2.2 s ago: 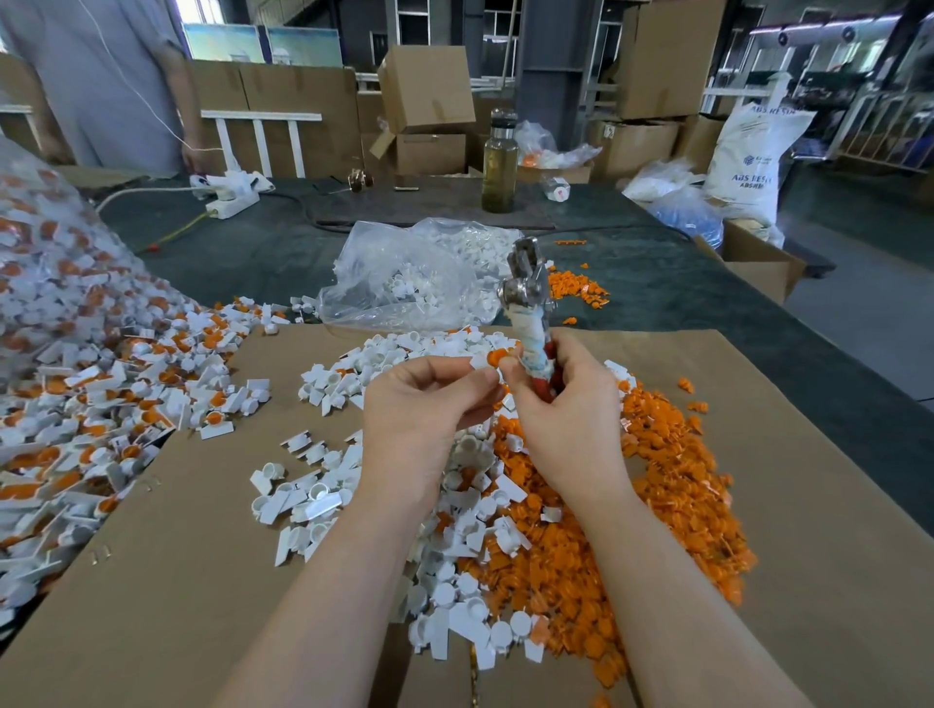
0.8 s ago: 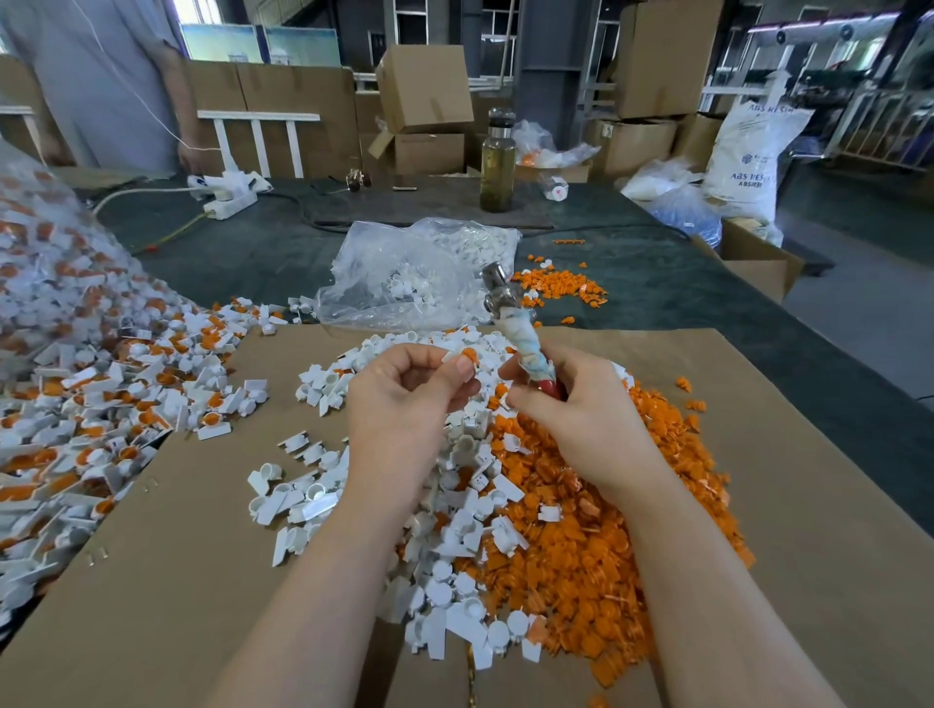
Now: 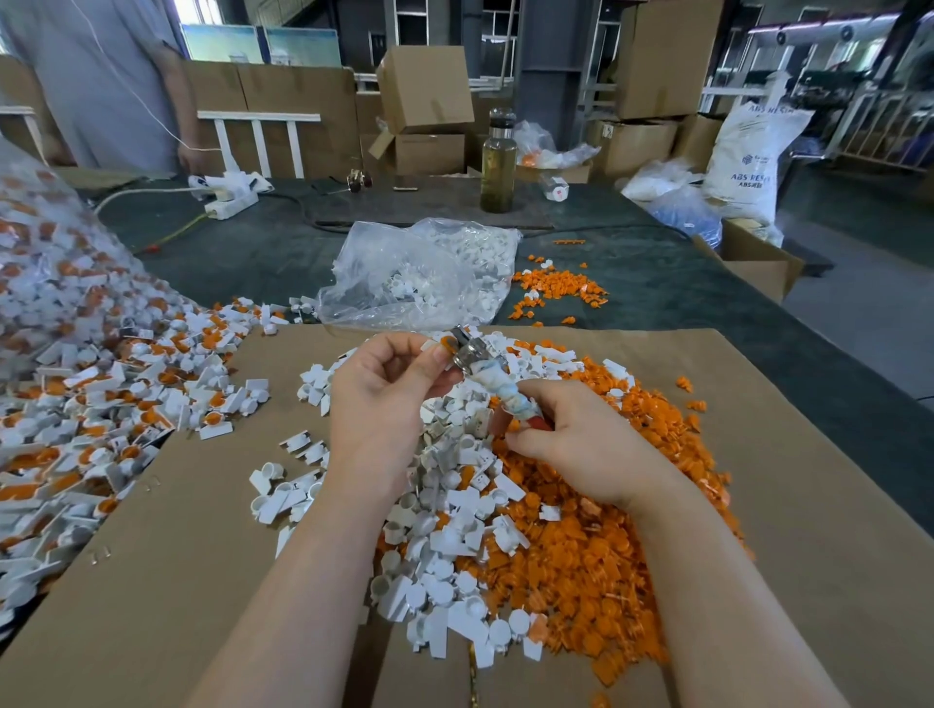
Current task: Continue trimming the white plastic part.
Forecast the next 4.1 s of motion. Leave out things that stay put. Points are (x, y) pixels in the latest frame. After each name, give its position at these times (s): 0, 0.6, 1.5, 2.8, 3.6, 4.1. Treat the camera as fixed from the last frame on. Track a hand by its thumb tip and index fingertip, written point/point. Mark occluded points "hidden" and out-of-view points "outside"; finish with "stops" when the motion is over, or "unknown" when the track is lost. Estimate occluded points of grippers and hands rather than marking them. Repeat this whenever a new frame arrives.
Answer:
metal pliers with taped red handles: (492, 378) (491, 374) (536, 376) (552, 342) (536, 328) (532, 325)
white plastic part with orange insert: (439, 346) (394, 334) hidden hidden hidden hidden
white plastic part with orange insert: hidden hidden hidden (429, 385) (440, 362) (486, 375)
left hand: (441, 351)/(441, 352) (397, 342)/(398, 340) (351, 354)/(351, 345) (423, 390)/(453, 353) (436, 358)/(448, 352) (490, 374)/(483, 373)
right hand: (502, 432)/(500, 430) (490, 415)/(501, 422) (557, 411)/(568, 418) (545, 386)/(556, 373) (508, 380)/(524, 362) (497, 381)/(512, 368)

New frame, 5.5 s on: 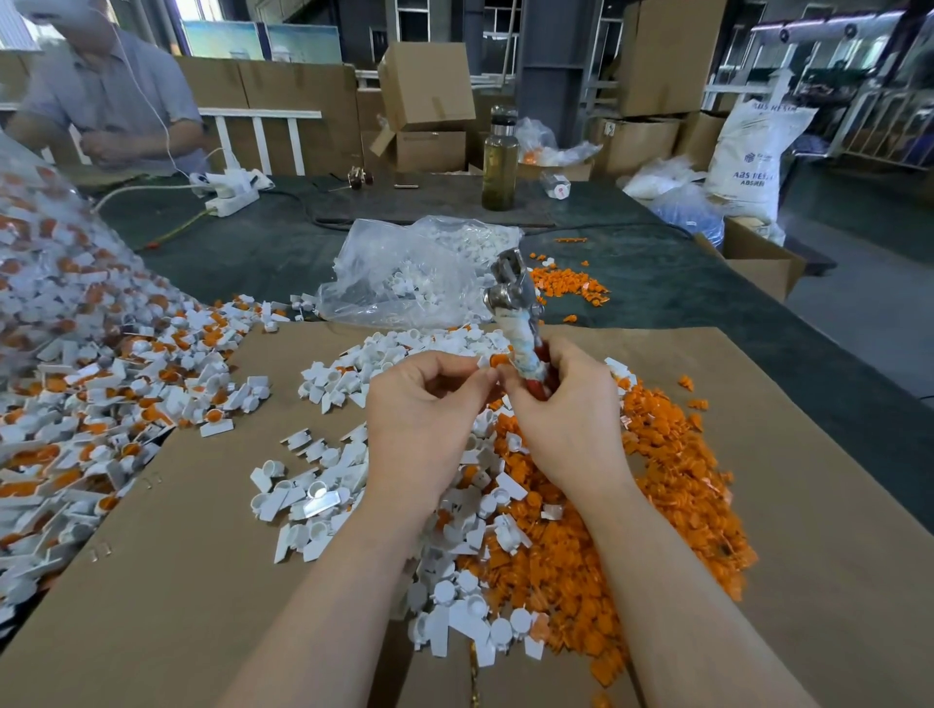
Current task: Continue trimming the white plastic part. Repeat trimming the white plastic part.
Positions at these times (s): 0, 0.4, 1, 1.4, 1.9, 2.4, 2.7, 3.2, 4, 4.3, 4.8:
metal pliers with taped red handles: (517, 324) (502, 326) (509, 357) (492, 375) (479, 376) (523, 355) (565, 361) (541, 383) (533, 387) (533, 382) (551, 343)
white plastic part with orange insert: (490, 363) (477, 364) (447, 345) (437, 341) (427, 341) (258, 363) hidden hidden hidden hidden hidden
white plastic part with orange insert: hidden hidden hidden hidden hidden hidden hidden hidden (423, 402) (436, 390) (446, 383)
left hand: (492, 367)/(485, 364) (480, 357)/(471, 366) (448, 347)/(445, 349) (439, 343)/(438, 347) (431, 345)/(431, 347) (261, 365)/(268, 358) (185, 411)/(193, 389) (407, 384)/(402, 392) (442, 408)/(436, 390) (436, 394)/(445, 368) (440, 383)/(456, 370)
right hand: (499, 367)/(511, 358) (496, 377)/(491, 368) (501, 424)/(499, 408) (496, 435)/(486, 422) (495, 425)/(485, 426) (528, 395)/(535, 403) (579, 400)/(589, 406) (562, 417)/(578, 410) (551, 420)/(563, 412) (549, 413)/(566, 410) (536, 372)/(558, 361)

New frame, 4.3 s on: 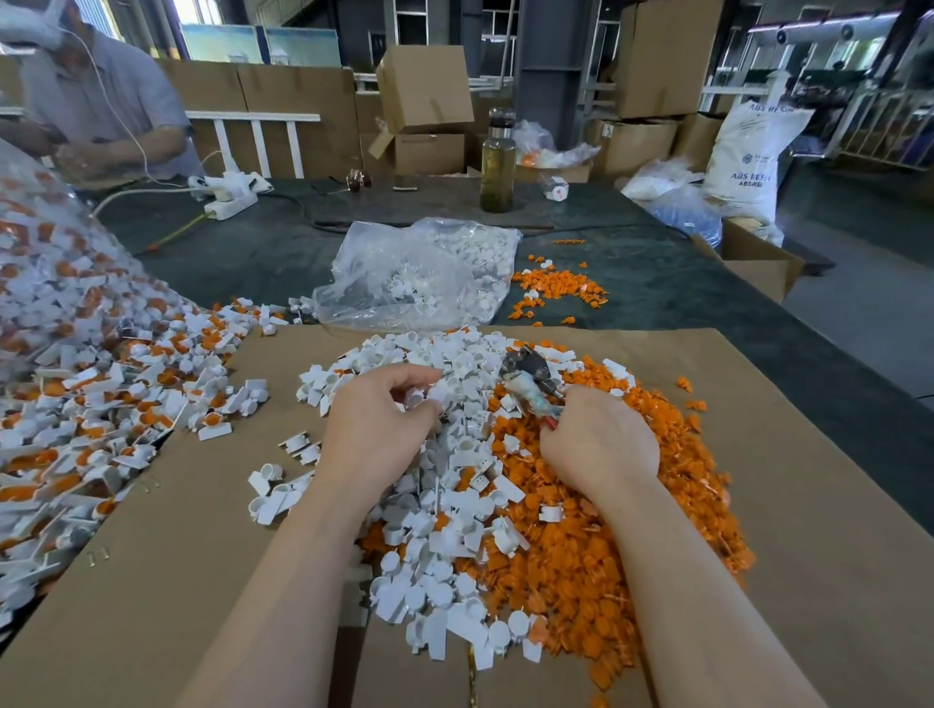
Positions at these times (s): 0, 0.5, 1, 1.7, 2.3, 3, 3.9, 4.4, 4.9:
metal pliers with taped red handles: (531, 384) (549, 345) (535, 338) (517, 325) (524, 322) (519, 323) (514, 329) (509, 328) (518, 323)
white plastic part with orange insert: (433, 393) (443, 386) (442, 374) (458, 359) (482, 362) (490, 370) (461, 356) (464, 355) (479, 359)
left hand: (434, 397)/(443, 371) (438, 386)/(454, 372) (424, 372)/(444, 354) (466, 360)/(461, 360) (486, 365)/(486, 356) (491, 375)/(503, 365) (463, 354)/(455, 358) (461, 353)/(456, 357) (478, 361)/(475, 361)
right hand: (548, 415)/(564, 412) (534, 374)/(556, 363) (529, 374)/(535, 356) (495, 369)/(504, 354) (499, 365)/(512, 354) (500, 374)/(506, 359) (499, 379)/(495, 361) (486, 368)/(490, 374) (490, 360)/(495, 369)

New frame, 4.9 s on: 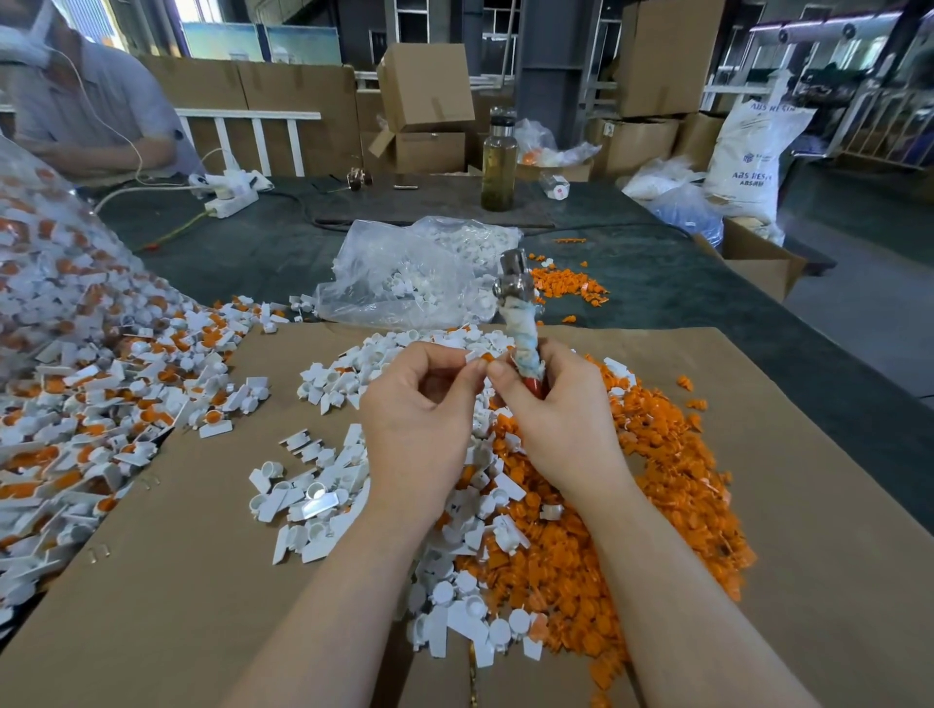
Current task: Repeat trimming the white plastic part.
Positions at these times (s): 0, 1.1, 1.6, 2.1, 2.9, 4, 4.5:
metal pliers with taped red handles: (520, 321) (477, 374) (494, 364) (550, 355) (525, 385) (509, 350) (503, 337)
white plastic part with orange insert: (480, 358) (426, 338) (369, 331) (205, 393) hidden hidden hidden
left hand: (479, 359)/(476, 359) (429, 342)/(423, 342) (379, 334)/(378, 331) (201, 402)/(212, 389) (470, 413)/(457, 391) (494, 397)/(501, 384) (484, 370)/(483, 377)
right hand: (491, 358)/(496, 367) (478, 424)/(472, 421) (491, 405)/(493, 404) (560, 391)/(571, 400) (546, 416)/(554, 385) (497, 391)/(515, 394) (483, 377)/(489, 366)

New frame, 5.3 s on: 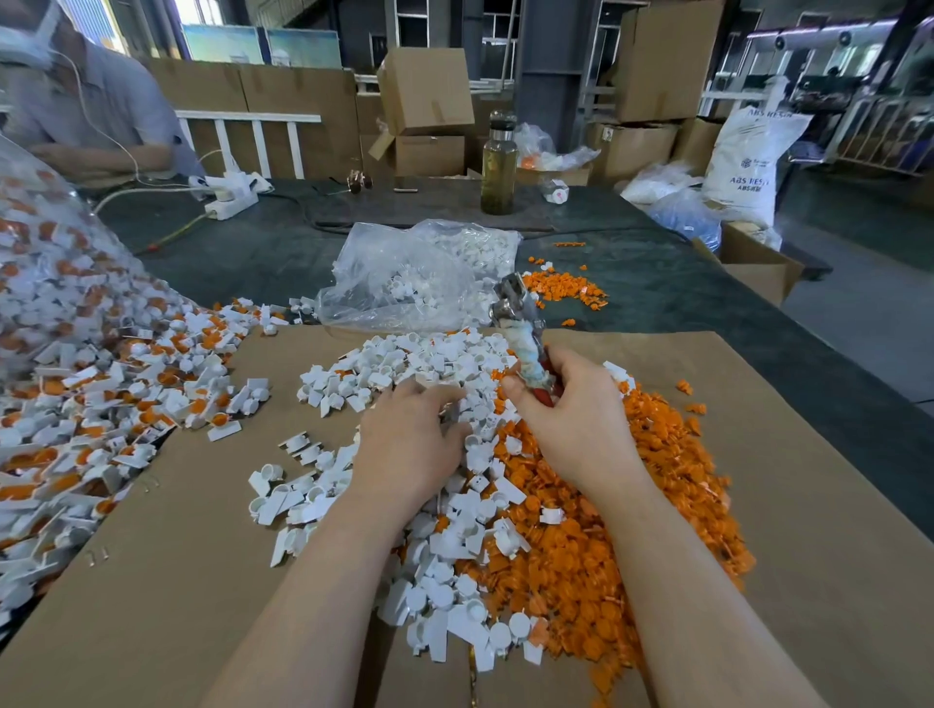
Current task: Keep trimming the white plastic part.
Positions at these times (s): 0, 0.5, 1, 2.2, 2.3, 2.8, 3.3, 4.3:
white plastic part with orange insert: hidden (440, 377) (437, 370) (462, 369) (466, 367) (491, 373) (495, 378) (474, 360)
left hand: (470, 414)/(461, 383) (459, 370)/(454, 366) (451, 372)/(444, 343) (467, 370)/(465, 354) (468, 373)/(466, 362) (495, 374)/(498, 368) (499, 384)/(505, 381) (474, 358)/(469, 364)

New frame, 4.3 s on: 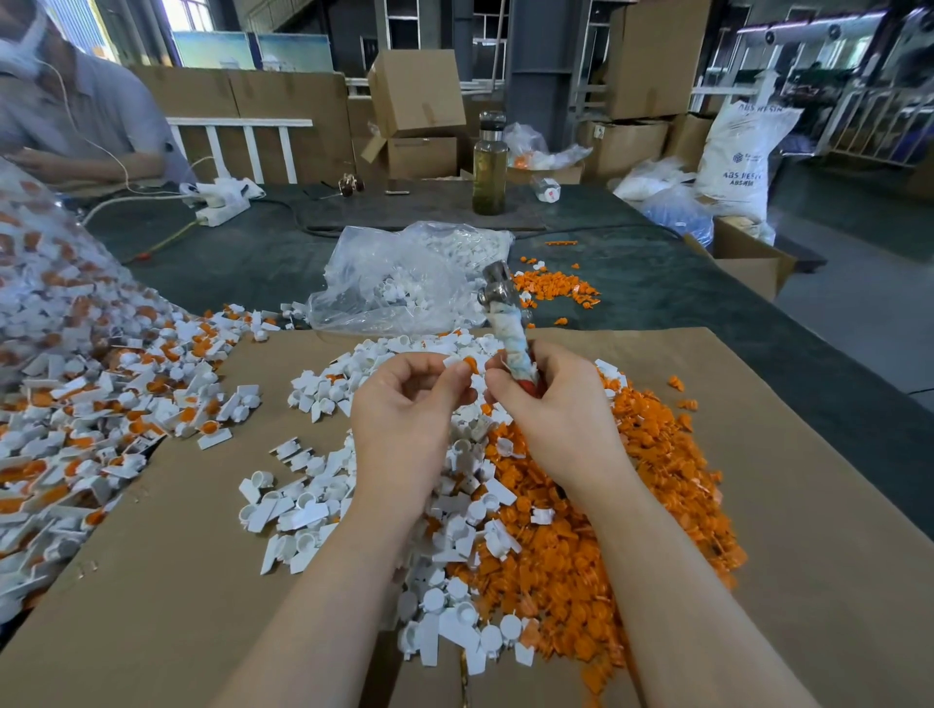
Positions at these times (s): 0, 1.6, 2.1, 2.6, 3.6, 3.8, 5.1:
metal pliers with taped red handles: (506, 326) (465, 379) (544, 357) (524, 384) (517, 394) (523, 383) (512, 325)
white plastic part with orange insert: (461, 362) (409, 343) hidden hidden hidden hidden hidden
white plastic part: hidden hidden hidden hidden (416, 386) (424, 376) (485, 381)
left hand: (461, 360)/(456, 366) (411, 349)/(408, 350) unknown
right hand: (489, 365)/(493, 372) (474, 427)/(479, 426) (544, 391)/(559, 406) (530, 413)/(544, 412) (521, 422)/(537, 419) (535, 413)/(549, 420) (494, 380)/(502, 347)

